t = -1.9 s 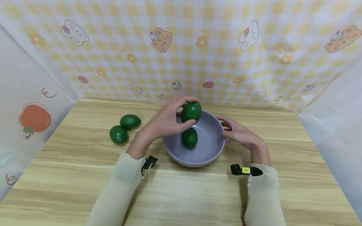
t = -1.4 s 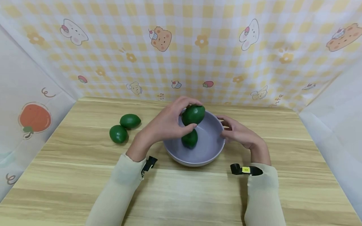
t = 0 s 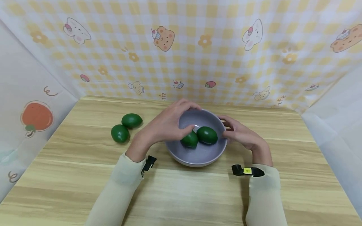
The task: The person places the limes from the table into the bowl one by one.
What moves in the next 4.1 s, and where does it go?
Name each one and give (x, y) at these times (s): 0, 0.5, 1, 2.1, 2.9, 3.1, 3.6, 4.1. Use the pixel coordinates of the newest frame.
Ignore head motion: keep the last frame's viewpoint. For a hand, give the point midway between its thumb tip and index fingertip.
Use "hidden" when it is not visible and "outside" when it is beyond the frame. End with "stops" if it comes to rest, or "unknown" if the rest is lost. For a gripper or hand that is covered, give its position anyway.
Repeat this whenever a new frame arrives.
left hand: (195, 120) (191, 119) (184, 120) (172, 121) (163, 121) (162, 121) (156, 122) (151, 121)

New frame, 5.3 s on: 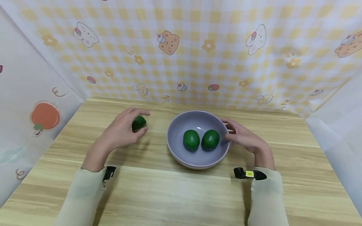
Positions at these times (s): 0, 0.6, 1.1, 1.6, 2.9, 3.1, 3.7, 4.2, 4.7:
left hand: (146, 123) (140, 123) (139, 124) (137, 126) (131, 128) (131, 129) (129, 129) (126, 131) (127, 133)

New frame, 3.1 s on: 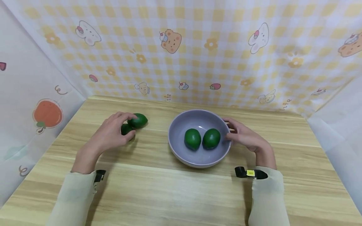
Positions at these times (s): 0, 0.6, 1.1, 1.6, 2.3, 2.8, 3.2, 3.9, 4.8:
left hand: (132, 127) (131, 128) (127, 129) (129, 131) (129, 132) (129, 134) (129, 136) (128, 132) (130, 129)

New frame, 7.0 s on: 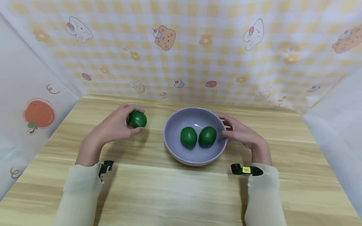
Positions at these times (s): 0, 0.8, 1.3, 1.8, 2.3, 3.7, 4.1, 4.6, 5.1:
green lime: (137, 119) (137, 119) (141, 118) (143, 117) (147, 117) (155, 115) (160, 115) (165, 115) (168, 114)
left hand: (140, 123) (140, 122) (144, 120) (145, 120) (150, 119) (159, 117) (164, 117) (168, 118) (171, 116)

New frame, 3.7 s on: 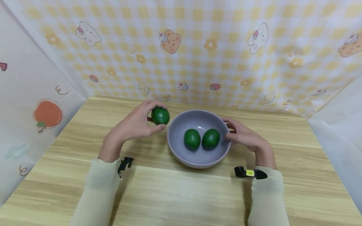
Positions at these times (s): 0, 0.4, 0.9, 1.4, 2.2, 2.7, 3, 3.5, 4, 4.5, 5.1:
green lime: (160, 116) (165, 116) (170, 117) (172, 115) (176, 114) (179, 115) (181, 115) (184, 114) (187, 114) (188, 114) (193, 121)
left hand: (163, 119) (168, 119) (173, 119) (175, 118) (179, 117) (182, 117) (183, 117) (187, 116) (189, 116) (191, 117) (197, 124)

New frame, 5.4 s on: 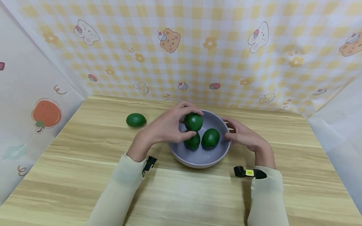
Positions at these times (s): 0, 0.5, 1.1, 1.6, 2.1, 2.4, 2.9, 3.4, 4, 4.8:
green lime: (193, 122) (193, 123) (189, 127) stops
left hand: (197, 125) (197, 125) (191, 117) (182, 114) (177, 111) (174, 111) (171, 112) (166, 110) (161, 111) (154, 112)

